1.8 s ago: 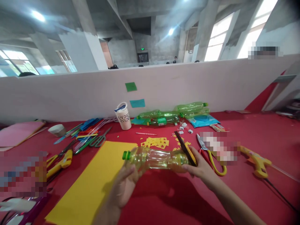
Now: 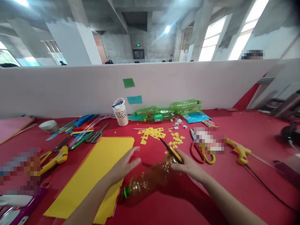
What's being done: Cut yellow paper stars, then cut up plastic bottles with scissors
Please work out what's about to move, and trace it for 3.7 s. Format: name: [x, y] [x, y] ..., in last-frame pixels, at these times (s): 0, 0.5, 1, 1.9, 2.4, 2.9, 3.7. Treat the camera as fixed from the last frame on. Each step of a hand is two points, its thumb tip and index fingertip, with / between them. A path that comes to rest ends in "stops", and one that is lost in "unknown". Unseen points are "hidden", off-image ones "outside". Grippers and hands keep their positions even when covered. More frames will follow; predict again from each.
yellow-green plastic bottle with green cap: [150, 178] [145, 176] [152, 158] [154, 154] stops
yellow and black utility knife: [172, 152] [172, 157] [184, 136] [168, 163] [166, 161] [166, 158] [165, 157]
left hand: [139, 161]/[140, 148] [132, 192]/[139, 168] [148, 170]/[147, 154] [152, 164]/[148, 150] [150, 164]/[149, 152] [154, 164]/[148, 154] [152, 164]/[148, 155]
right hand: [173, 164]/[171, 151] [169, 154]/[169, 155] [179, 138]/[177, 138] [174, 167]/[171, 165] [169, 164]/[170, 166] [169, 159]/[170, 166] [168, 159]/[166, 159]

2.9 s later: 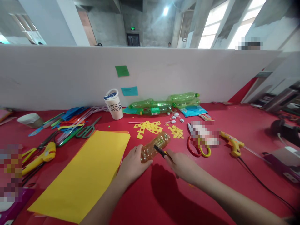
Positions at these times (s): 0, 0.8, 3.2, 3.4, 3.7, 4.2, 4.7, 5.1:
right hand: [167, 155]/[168, 161] [166, 155]/[164, 155] [172, 159]/[171, 161] [172, 166]/[171, 166] unknown

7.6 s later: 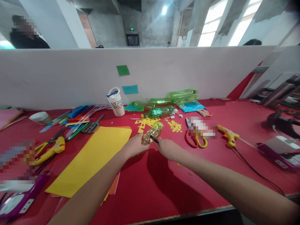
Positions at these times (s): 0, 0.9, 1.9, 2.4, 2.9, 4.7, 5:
left hand: [150, 144]/[146, 143] [150, 148]/[148, 141] [147, 143]/[144, 136] [145, 141]/[143, 138] [145, 141]/[144, 137] [146, 137]/[145, 138] [148, 140]/[143, 135]

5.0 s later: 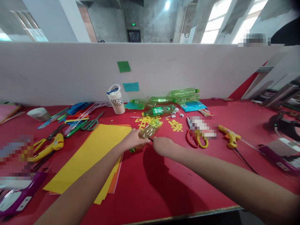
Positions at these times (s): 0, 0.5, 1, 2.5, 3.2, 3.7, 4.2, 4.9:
yellow-green plastic bottle with green cap: [146, 134] [147, 132] [148, 134] [148, 131] [148, 132] [148, 132] [146, 132] [142, 141]
left hand: [148, 140]/[143, 134] [145, 142]/[141, 134] [149, 142]/[144, 136] [148, 137]/[143, 136] [145, 136]/[143, 133] [146, 137]/[144, 133] [145, 134]/[142, 134] [149, 138]/[146, 138]

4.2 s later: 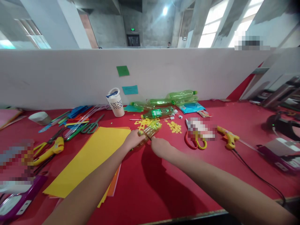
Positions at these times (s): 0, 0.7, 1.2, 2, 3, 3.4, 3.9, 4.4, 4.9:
yellow-green plastic bottle with green cap: [146, 134] [142, 142] [135, 141] [140, 146] [148, 146] [144, 139] [151, 148] [146, 146] [146, 146]
yellow-green plastic bottle bottom half: hidden [178, 123] [178, 123] [178, 123] [178, 123] [164, 125] [154, 125] [133, 122] [141, 119]
yellow and black utility knife: [152, 141] [153, 142] [163, 144] [164, 142] [179, 115] [178, 113] stops
left hand: [144, 136]/[141, 136] [148, 140]/[146, 140] [134, 132]/[140, 132] [137, 136]/[143, 136] [144, 139]/[150, 137] [146, 141]/[141, 132] [155, 153]/[150, 136] [137, 122]/[135, 120] [140, 115]/[144, 117]

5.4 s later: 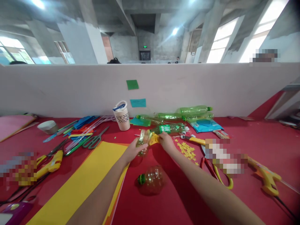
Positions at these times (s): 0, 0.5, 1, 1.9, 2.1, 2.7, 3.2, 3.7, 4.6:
yellow-green plastic bottle with green cap: [152, 179] [152, 179] [152, 179] [152, 179] [152, 179] [152, 179] [152, 179] [152, 179] [155, 165]
yellow-green plastic bottle bottom half: [143, 141] [152, 147] [150, 149] [152, 149] [152, 149] [151, 148] [154, 147] [143, 140] [128, 128]
bunch of yellow paper scraps: [156, 145] [157, 144] [153, 147] [154, 148] [155, 147] [151, 148] [152, 148] [142, 141] [128, 131]
left hand: [146, 144]/[147, 141] [152, 155]/[152, 141] [152, 158]/[151, 142] [153, 156]/[152, 143] unknown

